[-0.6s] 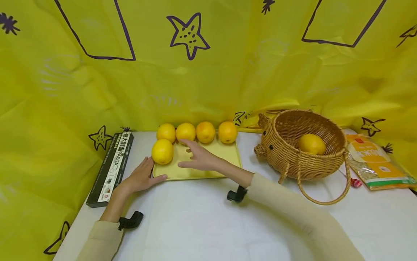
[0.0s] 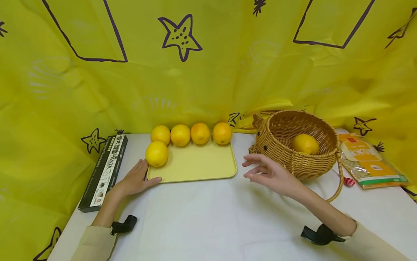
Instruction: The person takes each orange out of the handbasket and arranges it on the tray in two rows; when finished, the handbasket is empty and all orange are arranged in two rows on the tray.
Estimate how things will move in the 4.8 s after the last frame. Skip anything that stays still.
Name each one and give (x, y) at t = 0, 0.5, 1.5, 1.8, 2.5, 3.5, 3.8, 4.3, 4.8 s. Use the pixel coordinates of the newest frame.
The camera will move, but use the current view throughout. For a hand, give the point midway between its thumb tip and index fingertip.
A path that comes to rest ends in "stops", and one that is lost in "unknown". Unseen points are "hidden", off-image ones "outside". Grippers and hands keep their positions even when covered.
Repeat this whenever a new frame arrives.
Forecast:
right hand: (249, 167) (270, 167) (293, 149) (289, 127) (285, 119) (291, 133) (291, 133) (292, 139) (291, 141)

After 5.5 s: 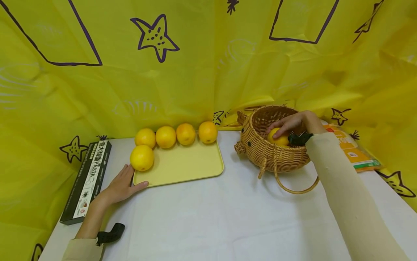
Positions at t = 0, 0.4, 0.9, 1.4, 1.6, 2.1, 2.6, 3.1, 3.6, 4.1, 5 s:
orange: (278, 138) (276, 136) (271, 131) (272, 133) (272, 131) (270, 127) (270, 123) (269, 117) (268, 113) (261, 104) (188, 125)
right hand: (274, 136) (273, 135) (271, 129) (271, 130) (270, 128) (271, 122) (271, 116) (271, 111) (271, 108) (264, 100) (192, 123)

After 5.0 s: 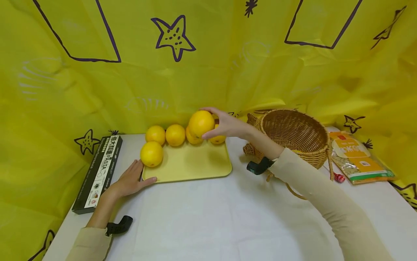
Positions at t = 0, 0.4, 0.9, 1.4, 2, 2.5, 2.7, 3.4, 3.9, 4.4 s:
orange: (201, 124) (181, 141) (174, 145) (172, 150) (173, 152) stops
right hand: (204, 123) (184, 140) (176, 143) (174, 148) (175, 150) (194, 144) (219, 155) (266, 149) (288, 90) (287, 106)

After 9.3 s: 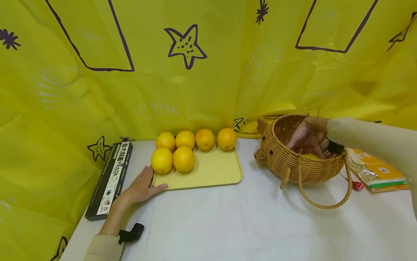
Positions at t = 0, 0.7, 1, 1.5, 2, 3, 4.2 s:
orange: (310, 157) (310, 157) (310, 157) (309, 157) (309, 156) (305, 127) (269, 128)
right hand: (291, 158) (294, 158) (292, 158) (292, 162) (292, 155) (305, 116) (287, 118)

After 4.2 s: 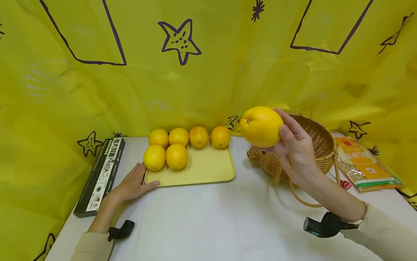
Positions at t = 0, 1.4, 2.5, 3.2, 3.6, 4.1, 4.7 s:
orange: (262, 127) (216, 141) (212, 149) (207, 151) (208, 149) (202, 151) (198, 154)
right hand: (281, 118) (224, 134) (212, 138) (208, 144) (208, 142) (203, 144) (200, 148)

